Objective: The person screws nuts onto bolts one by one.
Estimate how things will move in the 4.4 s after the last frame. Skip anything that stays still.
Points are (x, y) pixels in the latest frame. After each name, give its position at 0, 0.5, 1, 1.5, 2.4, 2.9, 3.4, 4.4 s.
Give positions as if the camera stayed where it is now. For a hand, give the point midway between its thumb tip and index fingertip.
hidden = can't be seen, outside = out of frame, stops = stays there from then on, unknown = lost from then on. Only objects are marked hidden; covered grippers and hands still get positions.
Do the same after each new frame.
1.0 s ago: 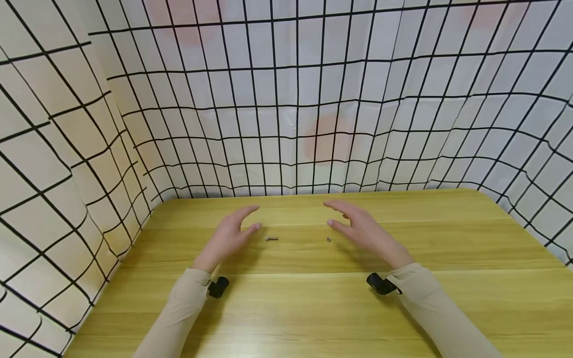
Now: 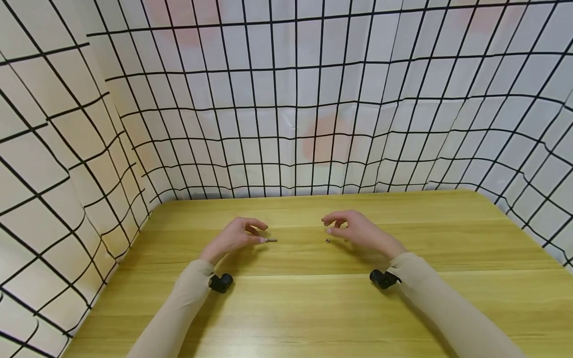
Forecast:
small metal bolt: (271, 241) (271, 241) (270, 241) (271, 240) (270, 240) (271, 236) (271, 222) (270, 213)
left hand: (278, 234) (278, 239) (279, 240) (279, 240) (279, 238) (278, 234) (278, 222) (277, 213)
right hand: (334, 224) (335, 235) stops

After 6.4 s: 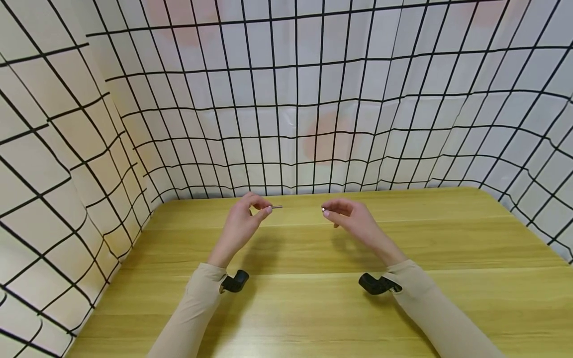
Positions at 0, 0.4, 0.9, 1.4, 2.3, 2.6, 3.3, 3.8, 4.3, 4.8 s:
small metal bolt: (277, 207) (279, 205) (281, 204) (283, 203) (288, 199) stops
small metal nut: (323, 209) (322, 205) (317, 203) (313, 201) (306, 197) (305, 197) (301, 197) stops
left hand: (283, 207) (286, 206) (288, 204) (289, 203) (294, 200) (297, 199) stops
right hand: (332, 210) (332, 206) (327, 204) (323, 201) (317, 197) (315, 197) (312, 196) stops

